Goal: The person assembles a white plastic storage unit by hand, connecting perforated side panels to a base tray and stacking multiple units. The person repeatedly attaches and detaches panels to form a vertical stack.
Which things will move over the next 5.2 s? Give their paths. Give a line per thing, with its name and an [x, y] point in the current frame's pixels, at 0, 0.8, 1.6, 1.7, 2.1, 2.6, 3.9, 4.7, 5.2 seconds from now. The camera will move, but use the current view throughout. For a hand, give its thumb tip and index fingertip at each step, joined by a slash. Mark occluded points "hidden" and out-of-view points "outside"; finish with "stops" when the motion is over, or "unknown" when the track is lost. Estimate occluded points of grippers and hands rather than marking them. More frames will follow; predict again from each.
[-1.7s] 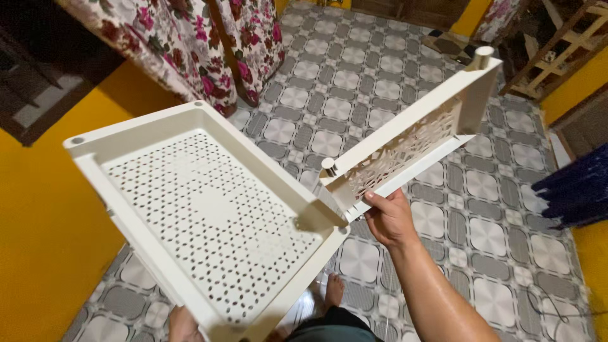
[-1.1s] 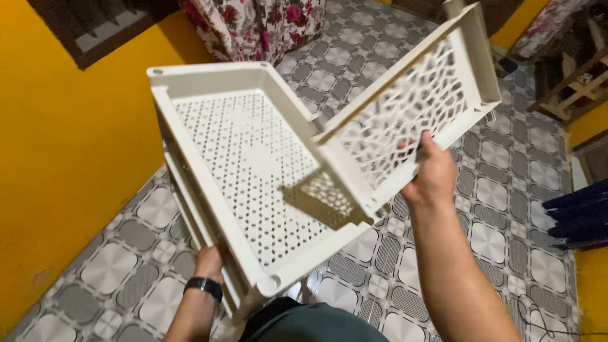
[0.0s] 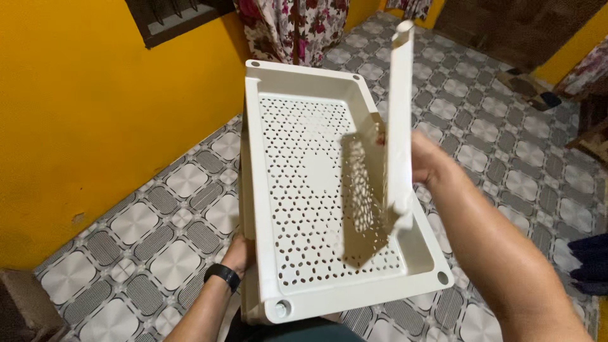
white plastic tiered storage rack: [318, 185] [324, 183] [334, 196] [334, 197] [334, 198] [335, 200] [318, 204] [311, 219] [312, 224]
white lattice side panel with pegs: [399, 128] [372, 142] [410, 90] [400, 93] [377, 94] [362, 120] [351, 42] [336, 77] [329, 84]
left hand: [262, 236]/[268, 233] [258, 120]/[268, 129] [284, 119]/[285, 122] [284, 120]/[285, 123] [282, 126]/[285, 127] [281, 128]/[285, 128] [271, 148]/[276, 148] [267, 171]/[271, 171] [266, 179]/[271, 178]
right hand: [388, 132]/[378, 142] [394, 132]/[380, 136] [449, 114]/[444, 112] [439, 116]/[444, 107] [414, 119]/[482, 103] [420, 106]/[442, 94] [383, 80]/[387, 74] [372, 103]/[372, 97] [369, 107]/[367, 103]

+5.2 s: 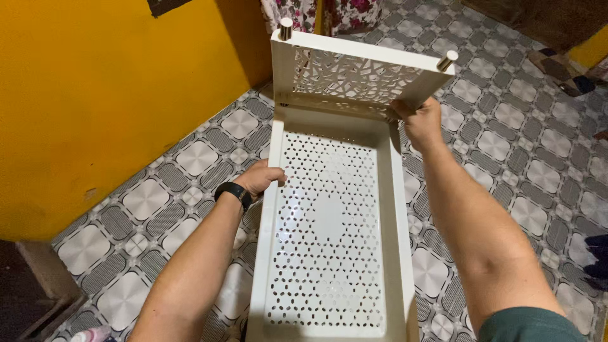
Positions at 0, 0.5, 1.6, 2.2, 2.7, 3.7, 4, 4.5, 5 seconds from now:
white plastic tiered storage rack: [329, 224] [327, 222] [321, 222] [317, 225] [290, 195] [252, 217] [223, 237] [202, 228] [174, 246]
white lattice side panel with pegs: [353, 76] [353, 74] [339, 89] [357, 122] [398, 136] [381, 161] [355, 178] [324, 231] [316, 245]
left hand: [283, 177]/[287, 175] [281, 178]/[285, 175] [278, 114]/[276, 127] [279, 129]/[284, 134] [331, 196]/[318, 180] [277, 150]/[253, 124] [273, 151]/[262, 154] [267, 209]/[254, 201] [257, 214]/[236, 206]
right hand: [396, 103]/[394, 99] [388, 118]/[389, 110] [377, 115]/[368, 123] [380, 132]/[392, 126] [310, 192]/[322, 177] [331, 254]/[335, 227] [321, 274]/[322, 242] [411, 267]/[417, 256] [290, 190]/[308, 174]

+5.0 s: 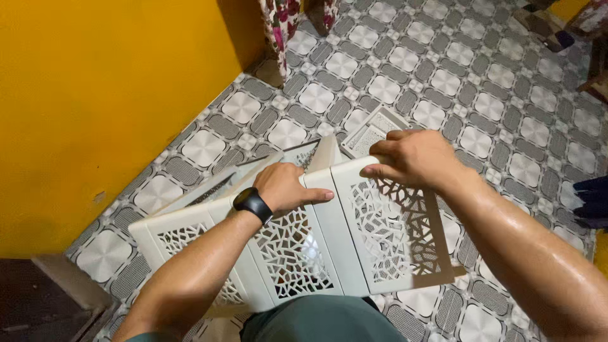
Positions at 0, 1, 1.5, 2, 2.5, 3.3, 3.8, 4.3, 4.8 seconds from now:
white plastic tiered storage rack: [252, 237] [282, 245] [276, 249] [310, 242] [318, 258] [319, 263] [312, 260] [311, 267] [319, 270]
white lattice side panel with pegs: [394, 223] [411, 241] [407, 238] [419, 138] [321, 127] [288, 113] [306, 111] [304, 124] [315, 119]
left hand: [329, 199]/[300, 192] [347, 210]/[320, 201] [335, 211]/[310, 199] [315, 150]/[296, 164] [244, 186]/[254, 188] [271, 170]/[210, 149] [422, 85]/[387, 61] [414, 100]/[383, 82] [281, 125]/[228, 96]
right hand: [363, 173]/[374, 155] [421, 180]/[416, 166] [434, 174]/[472, 127] [419, 241]/[392, 230] [379, 215]/[409, 182] [356, 208]/[366, 167] [356, 199]/[365, 169] [355, 210]/[360, 177] [370, 213]/[378, 176]

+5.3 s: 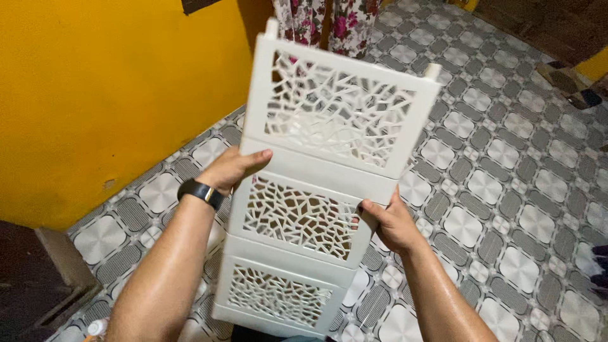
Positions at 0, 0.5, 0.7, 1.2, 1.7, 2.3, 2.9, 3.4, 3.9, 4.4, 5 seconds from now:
white plastic tiered storage rack: [296, 242] [249, 243] [240, 271] [241, 255] [243, 245] [244, 241] [246, 241] [269, 240] [273, 239] [259, 248] [254, 257]
white lattice side panel with pegs: [340, 109] [360, 164] [349, 204] [373, 256] [370, 267] [367, 269] [363, 269] [373, 173] [365, 130] [299, 108] [279, 116]
left hand: [268, 152]/[272, 147] [287, 166]/[281, 159] [287, 198]/[278, 190] [320, 230]/[301, 210] [323, 241]/[306, 217] [324, 239]/[309, 205] [324, 233]/[311, 197] [302, 155]/[295, 161] [279, 132]/[269, 152] [202, 143]/[210, 123] [200, 155]/[203, 142]
right hand: [364, 202]/[373, 177] [335, 277]/[338, 246] [386, 317]/[383, 297] [337, 201]/[354, 194] [336, 220]/[358, 221] [414, 190]/[397, 193] [414, 192]/[398, 190] [413, 251]/[388, 251] [382, 209]/[349, 196] [352, 177]/[327, 178] [340, 176]/[318, 178]

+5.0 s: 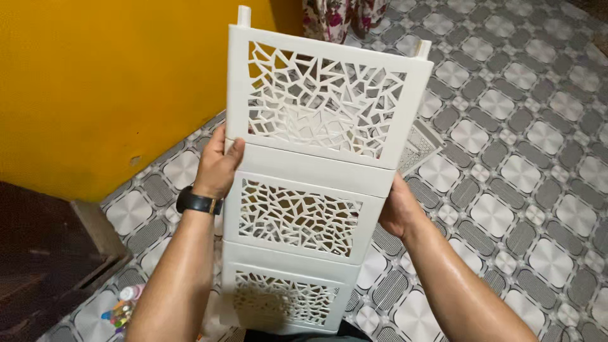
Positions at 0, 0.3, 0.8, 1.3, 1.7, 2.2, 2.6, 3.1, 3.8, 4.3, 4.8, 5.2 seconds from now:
white plastic tiered storage rack: [295, 242] [298, 243] [298, 235] [313, 240] [317, 226] [317, 230] [317, 234] [318, 232] [325, 231] [311, 237] [301, 224] [304, 226]
white lattice side panel with pegs: [321, 100] [320, 99] [328, 94] [360, 106] [368, 97] [372, 99] [374, 102] [379, 103] [382, 103] [341, 93] [308, 56] [311, 66]
left hand: [242, 140]/[244, 126] [254, 142]/[252, 130] [261, 134]/[266, 126] [275, 135]/[291, 135] [298, 123]/[303, 130] [302, 129]/[310, 124] [297, 128]/[306, 124] [311, 134]/[317, 130] [318, 133]/[320, 133] [264, 127]/[270, 133] [232, 99]/[242, 108] [235, 110]/[250, 112]
right hand: [383, 163]/[358, 165] [410, 133]/[387, 122] [417, 91]/[392, 94] [436, 93]/[449, 95] [317, 63]/[351, 45] [361, 66]/[384, 22] [471, 69]/[451, 73] [446, 65]/[483, 44] [340, 64]/[366, 33] [393, 161]/[383, 152] [401, 114]/[375, 110] [401, 32]/[374, 48]

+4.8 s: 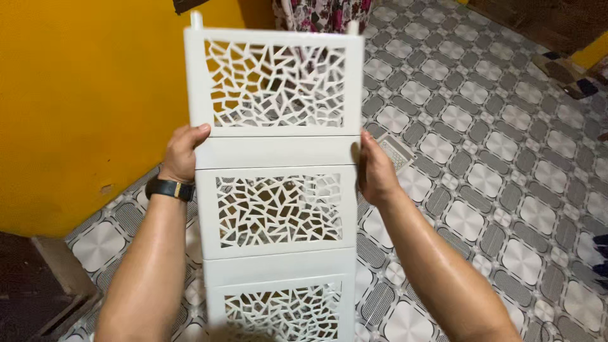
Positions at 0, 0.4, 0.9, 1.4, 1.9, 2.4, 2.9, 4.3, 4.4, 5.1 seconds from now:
white plastic tiered storage rack: [280, 242] [284, 244] [283, 247] [291, 241] [293, 236] [301, 233] [306, 231] [304, 223] [305, 224] [308, 217]
white lattice side panel with pegs: [275, 84] [279, 92] [279, 100] [288, 104] [296, 92] [304, 90] [315, 89] [323, 85] stops
left hand: [205, 126]/[215, 134] [209, 137]/[224, 137] [199, 65]/[207, 92] [210, 71]/[209, 100] [241, 133]/[237, 115] [252, 132]/[246, 114] [275, 135]/[238, 101] [287, 148]/[252, 112] [284, 147]/[261, 122] [292, 158]/[294, 123]
right hand: [365, 131]/[342, 128] [357, 59]/[336, 74] [357, 74]/[336, 89] [362, 75]/[341, 87] [358, 68]/[361, 71] [247, 68]/[262, 50] [253, 61]/[282, 45] [251, 38]/[262, 34] [251, 37]/[260, 31] [262, 32]/[278, 27]

